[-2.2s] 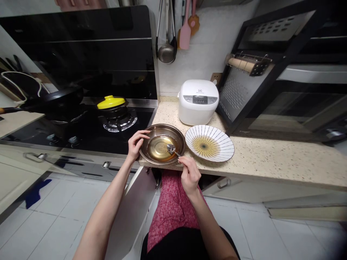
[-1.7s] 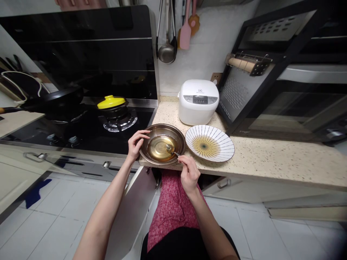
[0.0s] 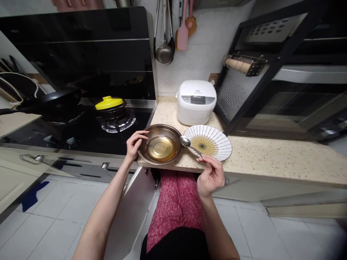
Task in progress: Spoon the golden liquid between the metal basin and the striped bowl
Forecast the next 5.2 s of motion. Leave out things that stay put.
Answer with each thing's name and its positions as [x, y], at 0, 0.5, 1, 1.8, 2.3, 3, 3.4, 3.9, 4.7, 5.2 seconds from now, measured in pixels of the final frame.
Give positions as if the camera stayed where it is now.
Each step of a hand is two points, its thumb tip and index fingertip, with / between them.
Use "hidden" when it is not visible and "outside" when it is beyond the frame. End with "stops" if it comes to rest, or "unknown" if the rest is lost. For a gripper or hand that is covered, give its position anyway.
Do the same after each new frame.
metal spoon: [191, 147] [198, 147] [195, 146] [175, 152] [173, 152] [171, 151] [174, 151] [184, 148] [198, 147] [197, 146]
right hand: [208, 162]/[203, 159] [207, 163]/[199, 158] [203, 167]/[192, 161] [188, 163]/[180, 161] [184, 161]/[177, 160] [185, 160]/[178, 160] [189, 160]/[183, 160] [202, 162]/[197, 161] [206, 163]/[198, 157] [205, 165]/[195, 159]

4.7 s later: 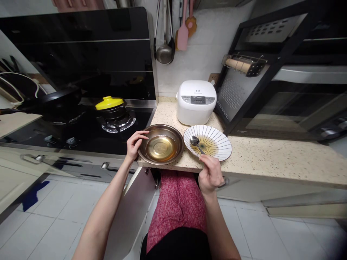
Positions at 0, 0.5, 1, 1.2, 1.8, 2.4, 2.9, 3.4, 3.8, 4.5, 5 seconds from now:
metal spoon: [198, 147] [197, 146] [181, 150] [174, 153] [171, 152] [171, 152] [174, 151] [183, 149] [195, 148] [197, 146] [184, 149]
right hand: [206, 163]/[198, 157] [205, 165]/[195, 159] [194, 164]/[187, 163] [187, 163]/[180, 163] [183, 161]/[176, 161] [182, 161]/[175, 160] [187, 161]/[181, 161] [200, 163]/[194, 162] [211, 162]/[205, 160] [204, 167]/[192, 159] [197, 165]/[191, 163]

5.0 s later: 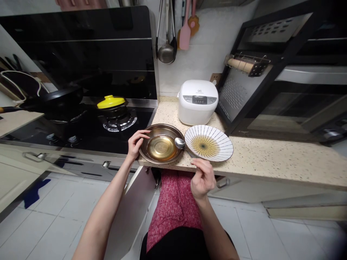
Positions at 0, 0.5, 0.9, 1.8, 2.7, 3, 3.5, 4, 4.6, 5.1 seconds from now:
metal spoon: [185, 149] [175, 151] [173, 152] [173, 151] [178, 150] [186, 148] [197, 147] [200, 146] [198, 145] [188, 149]
right hand: [198, 165]/[193, 163] [186, 162]/[178, 160] [184, 160]/[176, 159] [187, 160]/[181, 161] [193, 162]/[187, 162] [204, 162]/[198, 161] [213, 161]/[209, 159] [207, 163]/[200, 158] [206, 164]/[198, 158] [203, 165]/[197, 162]

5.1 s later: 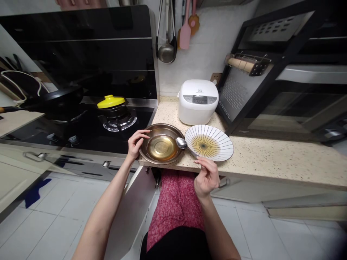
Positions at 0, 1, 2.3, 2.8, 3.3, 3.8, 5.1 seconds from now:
metal spoon: [188, 149] [172, 152] [179, 150] [190, 147] [197, 146] [199, 147] [187, 150]
right hand: [203, 165]/[197, 162] [186, 162]/[180, 162] [196, 161]/[191, 161] [208, 160]/[203, 159] [214, 159]/[209, 158] [211, 159]/[206, 156] [203, 166]/[198, 163]

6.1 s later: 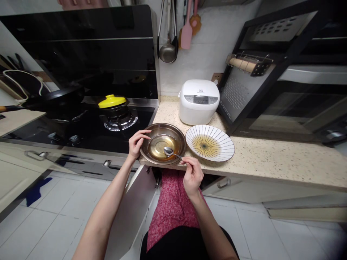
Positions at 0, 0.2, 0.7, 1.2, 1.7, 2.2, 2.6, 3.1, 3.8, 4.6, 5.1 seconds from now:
metal spoon: [174, 154] [174, 154] [173, 153] [172, 153] [172, 153] [177, 151] [192, 147] [201, 147] [200, 147] [176, 153] [173, 153]
right hand: [189, 162]/[182, 161] [189, 161]/[182, 161] [188, 161]/[181, 161] [187, 160]/[181, 160] [187, 161]/[182, 162] [195, 162]/[189, 161] [212, 160]/[207, 159] [212, 160]/[207, 157] [209, 164]/[200, 158] [189, 163]/[183, 163] [185, 161]/[179, 161]

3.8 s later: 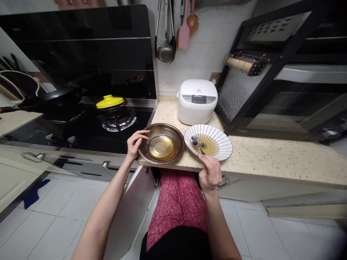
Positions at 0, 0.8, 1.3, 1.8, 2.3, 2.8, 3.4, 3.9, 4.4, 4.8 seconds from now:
metal spoon: [198, 147] [174, 153] [171, 153] [170, 153] [170, 153] [170, 153] [173, 153] [175, 153] [183, 151] [192, 148]
right hand: [208, 164]/[198, 157] [188, 163]/[181, 163] [184, 161]/[178, 161] [184, 161]/[177, 162] [184, 161]/[177, 163] [185, 161]/[177, 163] [188, 163]/[181, 164] [192, 164]/[186, 165] [202, 164]/[196, 164] [212, 163]/[206, 161]

